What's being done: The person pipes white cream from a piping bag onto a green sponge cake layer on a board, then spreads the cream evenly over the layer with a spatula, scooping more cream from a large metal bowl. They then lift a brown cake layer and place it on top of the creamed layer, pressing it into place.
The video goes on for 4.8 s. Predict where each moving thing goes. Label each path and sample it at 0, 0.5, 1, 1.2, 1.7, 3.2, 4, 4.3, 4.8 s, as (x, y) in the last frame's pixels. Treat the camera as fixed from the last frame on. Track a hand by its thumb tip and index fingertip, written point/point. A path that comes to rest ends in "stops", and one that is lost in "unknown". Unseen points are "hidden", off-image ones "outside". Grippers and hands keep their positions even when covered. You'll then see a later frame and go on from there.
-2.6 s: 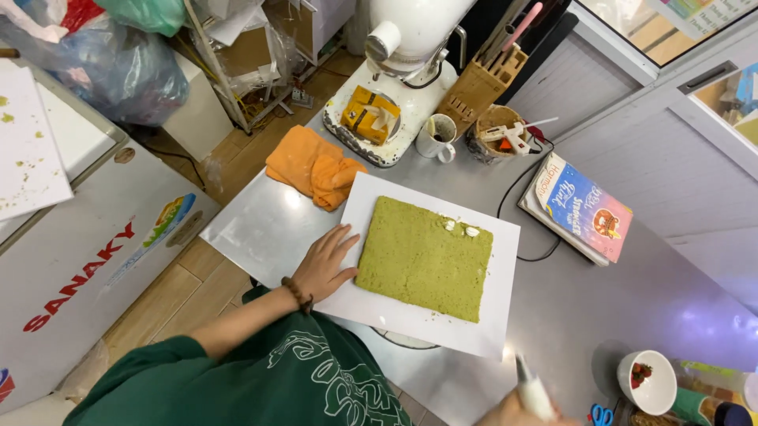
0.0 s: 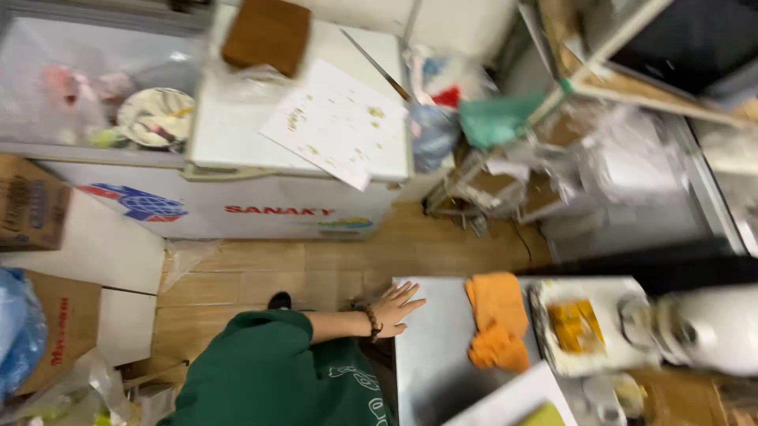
white cream piping bag: hidden (393, 212) (141, 111) (96, 92) (46, 135) (46, 135) hidden hidden hidden
white chest freezer lid: hidden outside outside outside outside hidden (62, 64) stops
long wooden-handled knife: (379, 67) (379, 67) (379, 67) (379, 67) (379, 67) (380, 63) (286, 32) (312, 3) (301, 45)
brown sponge cake layer: (268, 35) (268, 35) (268, 35) (268, 35) (268, 35) (268, 35) (268, 35) (267, 70) (251, 66)
clear plastic wrap sheet: (255, 83) (255, 83) (255, 83) (255, 83) (255, 83) (255, 83) (255, 83) (251, 116) (217, 58)
left hand: (404, 326)/(426, 300) (341, 236)/(355, 193) (176, 153)/(138, 140) (133, 134)/(88, 117) (171, 75)/(162, 63) unknown

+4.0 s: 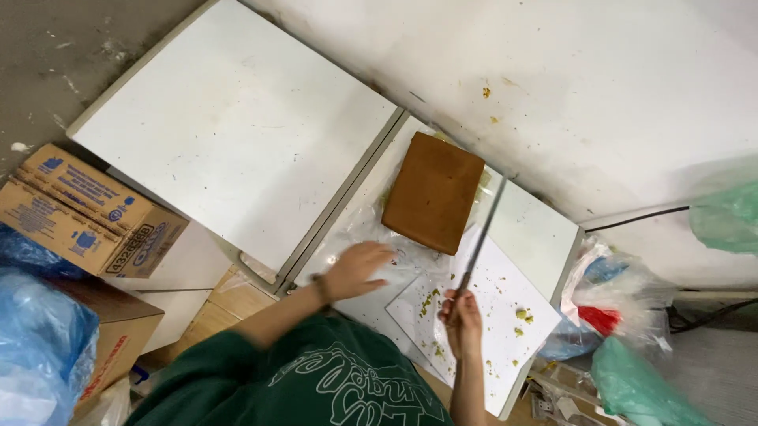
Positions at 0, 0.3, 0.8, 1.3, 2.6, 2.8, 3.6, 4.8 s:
long wooden-handled knife: (476, 251) (532, 265) (480, 244) (484, 217) (529, 216) (545, 212) (497, 241) (475, 271)
brown sponge cake layer: (434, 192) (426, 195) (413, 190) (410, 189) (418, 194) (422, 196) (422, 201) (426, 212)
clear plastic wrap sheet: (385, 234) (381, 240) (381, 237) (354, 216) stops
left hand: (383, 285)/(392, 258) (381, 271)/(377, 270) (362, 196)/(368, 180) (380, 173)/(354, 158) (438, 253)/(460, 245) (446, 253)/(473, 244) (462, 281)/(468, 267) (472, 237)/(469, 197)
right hand: (467, 296)/(458, 296) (483, 305)/(484, 293) (468, 283)/(461, 286) (465, 249)/(459, 248) (470, 252)/(481, 254) (482, 247)/(495, 251) (488, 280)/(478, 278) (468, 287)/(456, 301)

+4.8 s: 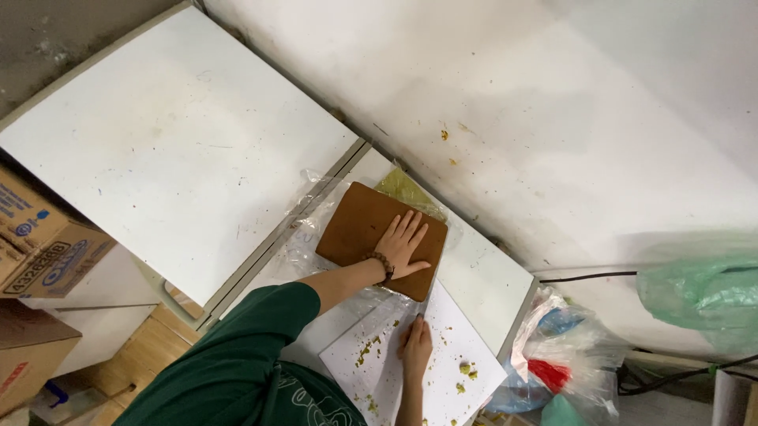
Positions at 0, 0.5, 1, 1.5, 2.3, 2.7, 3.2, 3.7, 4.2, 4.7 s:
long wooden-handled knife: (423, 305) (401, 310) (393, 300) (388, 292) (371, 296) (372, 285) (412, 304) (390, 310) (381, 299) (383, 291)
brown sponge cake layer: (381, 239) (383, 239) (381, 237) (384, 237) (380, 238) (379, 238) (397, 256) (396, 255) stops
left hand: (427, 267)/(425, 226) (427, 263)/(426, 225) (423, 264)/(425, 227) (424, 263)/(427, 227) (423, 259)/(426, 227) (422, 262)/(425, 228) (396, 262)/(401, 224) (392, 259)/(399, 223) stops
right hand: (421, 319)/(408, 332) (400, 314)/(389, 325) (391, 300)/(377, 312) (390, 289)/(377, 298) (366, 301)/(356, 308) (369, 290)/(358, 297) (408, 311)/(403, 322) (385, 327)/(375, 339) (376, 308)/(368, 317) (381, 292)/(374, 299)

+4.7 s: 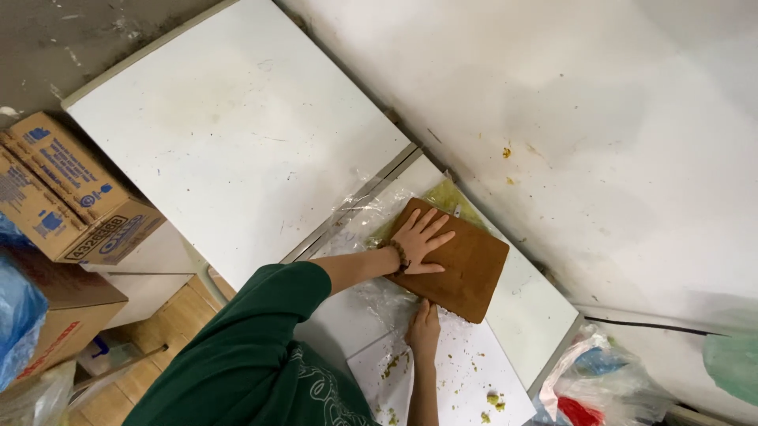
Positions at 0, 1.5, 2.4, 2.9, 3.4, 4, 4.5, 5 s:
long wooden-handled knife: (426, 301) (401, 306) (387, 306) (382, 315) (394, 327) (382, 326) (348, 259) (369, 286)
brown sponge cake layer: (445, 260) (435, 268) (438, 262) (444, 269) (454, 286) (453, 262) (453, 262) (453, 242)
left hand: (441, 270)/(451, 232) (439, 270)/(454, 239) (444, 256)/(457, 234) (453, 260)/(467, 237) (399, 260)/(402, 248) (340, 234)/(350, 221) (365, 228)/(363, 197) (422, 234)/(405, 198)
right hand: (425, 302)/(416, 307) (415, 293)/(410, 302) (401, 316)/(395, 326) (406, 324)/(397, 337) (418, 327)/(410, 343) (399, 336)/(391, 351) (363, 290)/(367, 288) (497, 265)/(510, 262)

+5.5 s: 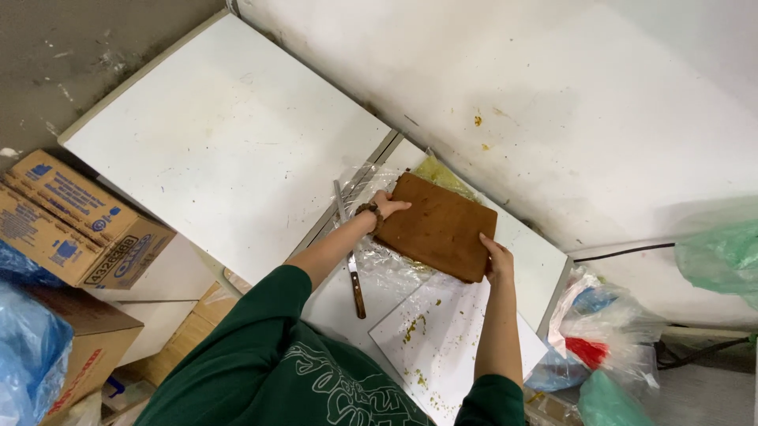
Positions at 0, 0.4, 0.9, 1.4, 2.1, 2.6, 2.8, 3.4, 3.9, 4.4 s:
white chest freezer lid: (227, 144) (227, 144) (227, 144) (227, 144) (227, 144) (227, 144) (255, 144) (241, 160) (284, 97) (284, 97)
long wooden-handled knife: (348, 248) (348, 248) (348, 248) (348, 248) (379, 254) (379, 254) (383, 259) (365, 300) stops
brown sponge cake layer: (436, 227) (477, 194) (482, 212) (457, 234) (453, 254) stops
left hand: (409, 202)/(400, 200) (441, 162)/(436, 161) (447, 190)/(448, 163) (393, 194)/(382, 186) (381, 217)/(380, 201) (308, 249)/(309, 245) (275, 291)/(276, 287) (296, 317)/(300, 307) (188, 234)/(188, 223) (154, 298)/(156, 281)
right hand: (484, 233)/(484, 236) (535, 196)/(541, 205) (541, 221)/(555, 211) (499, 247)/(519, 240) (381, 310)/(394, 283) (355, 302)/(375, 279) (357, 306)/(379, 283) (378, 330)/(386, 317) (294, 329)/(290, 318) (316, 261)/(313, 270)

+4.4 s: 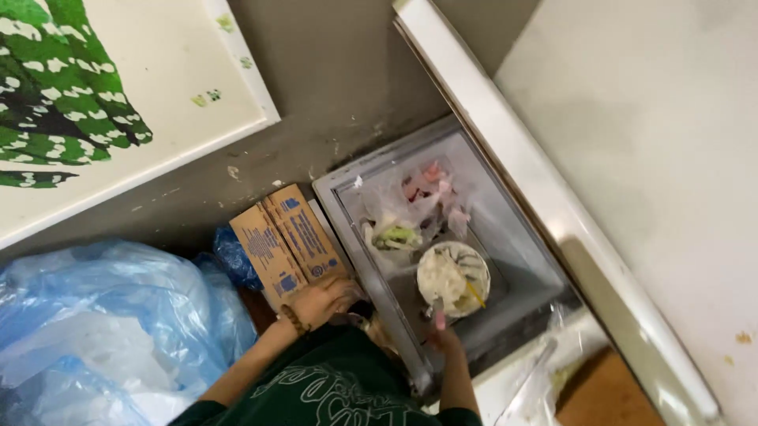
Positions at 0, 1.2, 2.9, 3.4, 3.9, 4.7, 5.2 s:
large metal bowl of cream: (452, 280) (503, 301) hidden outside outside stops
pink-handled metal spatula: (439, 315) (439, 315) (439, 315) (439, 315) outside outside outside
yellow-handled spatula: (474, 292) (474, 292) (474, 292) (474, 292) (474, 292) outside outside
left hand: (347, 301)/(352, 287) (412, 295)/(422, 284) outside outside outside outside outside
right hand: (439, 310)/(431, 317) (531, 387)/(502, 362) unknown

